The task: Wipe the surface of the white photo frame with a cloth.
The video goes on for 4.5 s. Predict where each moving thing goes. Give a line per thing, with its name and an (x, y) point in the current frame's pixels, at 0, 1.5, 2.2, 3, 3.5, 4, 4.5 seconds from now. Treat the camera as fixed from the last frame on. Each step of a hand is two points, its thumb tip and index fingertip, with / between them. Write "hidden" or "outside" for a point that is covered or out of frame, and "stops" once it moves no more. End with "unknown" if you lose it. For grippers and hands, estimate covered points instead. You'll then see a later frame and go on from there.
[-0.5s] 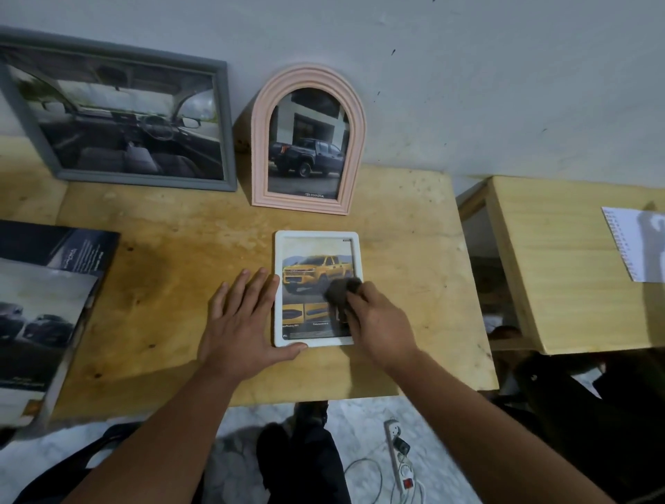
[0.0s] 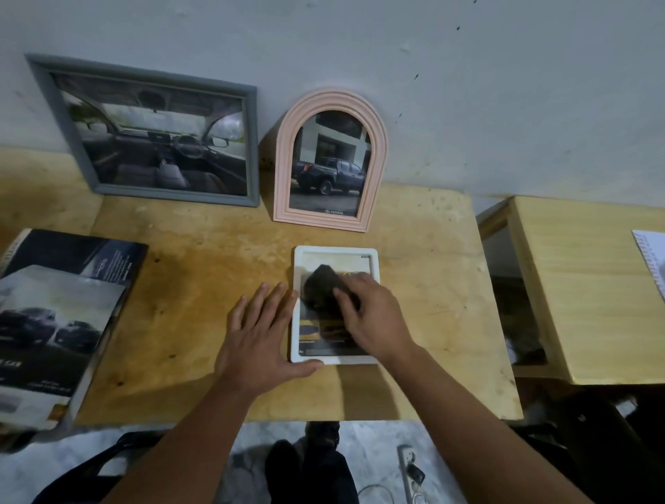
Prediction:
white photo frame with yellow truck picture: (335, 304) (335, 304) (335, 304) (335, 304) (337, 307) (360, 287) (436, 189)
dark cleaning cloth: (323, 288) (313, 345) (337, 320) (430, 329) (475, 339) (488, 325) (488, 325)
left hand: (322, 360)/(292, 293) (321, 362)/(291, 293) (321, 361)/(291, 292) (324, 357)/(294, 284) (318, 312)/(294, 297) (342, 284)/(327, 265) (445, 194)/(414, 170)
right hand: (341, 291)/(333, 275) (325, 359)/(312, 346) (343, 339)/(333, 318) (432, 317)/(413, 309) (413, 332)/(444, 290) (403, 267)/(400, 270) (485, 169)/(481, 172)

